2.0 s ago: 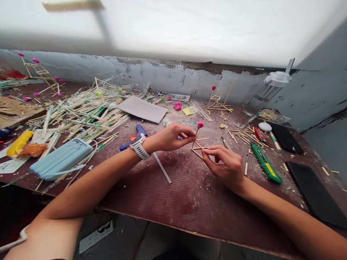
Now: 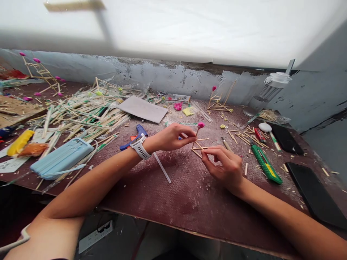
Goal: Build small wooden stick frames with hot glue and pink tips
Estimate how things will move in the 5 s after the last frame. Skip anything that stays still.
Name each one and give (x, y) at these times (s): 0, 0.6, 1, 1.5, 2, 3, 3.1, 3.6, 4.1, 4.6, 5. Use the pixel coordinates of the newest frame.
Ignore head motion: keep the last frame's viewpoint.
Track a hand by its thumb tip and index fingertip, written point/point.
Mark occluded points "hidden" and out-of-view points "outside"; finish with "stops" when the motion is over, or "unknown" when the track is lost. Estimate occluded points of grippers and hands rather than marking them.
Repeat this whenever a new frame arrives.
wooden stick frame with pink tip: (194, 142) (194, 142) (194, 142) (193, 127) (205, 135) (212, 134) (210, 134) (207, 139) stops
short wooden stick: (199, 145) (200, 146) (200, 145) (196, 117) (204, 120) (206, 126) (204, 127) (200, 131) stops
left hand: (196, 140)/(196, 142) (196, 140)/(195, 143) (196, 139)/(195, 142) (191, 119)/(190, 121) (198, 126)/(196, 126) (196, 133)/(195, 134) (196, 135)/(195, 135) (200, 137)/(199, 136) (200, 138)/(200, 134) (198, 143)/(205, 124) (198, 144)/(205, 125)
right hand: (204, 154)/(203, 155) (201, 153)/(204, 151) (200, 155)/(205, 149) (201, 159)/(209, 166) (209, 145)/(218, 134) (220, 134)/(220, 131) (218, 136)/(219, 132) (214, 139)/(215, 136) stops

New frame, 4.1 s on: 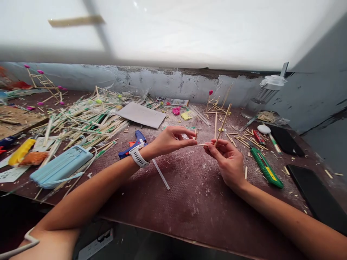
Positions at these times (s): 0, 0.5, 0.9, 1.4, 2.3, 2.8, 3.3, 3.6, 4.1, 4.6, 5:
left hand: (198, 143)/(197, 138) (196, 148)/(202, 129) (196, 149)/(202, 130) (193, 146)/(200, 128) (193, 145)/(199, 130) (193, 146)/(201, 129) (194, 146)/(200, 130) stops

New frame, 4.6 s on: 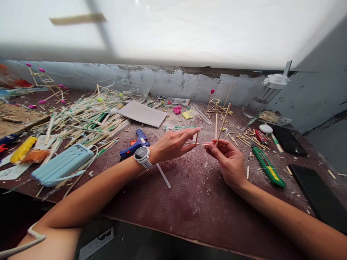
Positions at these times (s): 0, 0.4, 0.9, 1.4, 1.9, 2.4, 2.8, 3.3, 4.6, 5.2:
wooden stick frame with pink tip: (203, 144) (203, 145) (203, 145) (203, 144) (209, 140) (211, 146) (211, 147) (205, 145) stops
short wooden stick: (197, 137) (197, 137) (197, 137) (197, 137) (203, 131) (204, 135) (203, 137) (198, 138) (197, 138) (198, 148)
left hand: (196, 145)/(201, 130) (195, 145)/(200, 130) (196, 145)/(200, 131) (197, 146)/(201, 129) (195, 142)/(193, 139) (193, 151)/(196, 147) (193, 151)/(197, 149) (201, 151)/(192, 146) stops
right hand: (210, 146)/(212, 142) (210, 145)/(212, 142) (210, 146)/(212, 142) (210, 145)/(212, 142) (218, 141)/(221, 136) (224, 149)/(230, 137) (222, 149)/(228, 139) (210, 147)/(218, 143) (210, 148)/(217, 145) (209, 148)/(218, 147)

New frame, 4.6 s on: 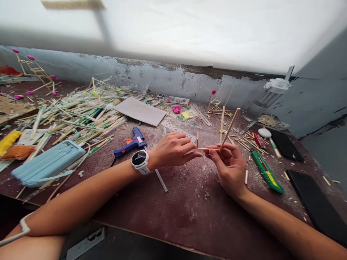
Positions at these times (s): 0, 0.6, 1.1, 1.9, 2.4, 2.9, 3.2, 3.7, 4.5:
wooden stick frame with pink tip: (204, 149) (205, 148) (206, 148) (208, 143) (202, 141) (196, 142) (194, 140) (188, 135) (192, 143)
short wooden stick: (197, 140) (197, 151) (198, 156) (206, 146) (198, 141) (189, 135) (191, 136) (194, 136) (200, 142)
left hand: (201, 154)/(191, 151) (199, 153)/(192, 150) (198, 150)/(193, 149) (194, 142)/(192, 142) (195, 133)/(192, 132) (191, 128)/(190, 127) (191, 126)/(187, 126) (191, 129)/(190, 130) (194, 138)/(195, 135)
right hand: (210, 151)/(218, 148) (210, 151)/(218, 150) (210, 150)/(219, 147) (215, 143)/(218, 144) (207, 153)/(213, 149) (204, 157)/(203, 148) (212, 146)/(211, 143) (221, 135)/(223, 132) (229, 144)/(232, 148)

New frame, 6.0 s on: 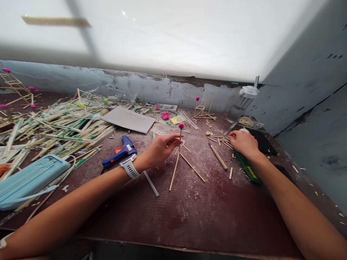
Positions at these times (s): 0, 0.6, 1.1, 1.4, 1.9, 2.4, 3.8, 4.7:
left hand: (182, 142)/(184, 138) (182, 144)/(184, 146) (182, 144)/(183, 148) (183, 145)/(184, 148) (183, 143)/(184, 138) (185, 142)/(184, 135) (183, 143)/(186, 145) (183, 144)/(186, 145)
right hand: (230, 137)/(229, 138) (228, 136)/(227, 137) (226, 136)/(225, 138) (225, 136)/(224, 138) (228, 136)/(227, 136) (236, 136)/(234, 137) (230, 139)/(229, 141) (219, 143)/(224, 146)

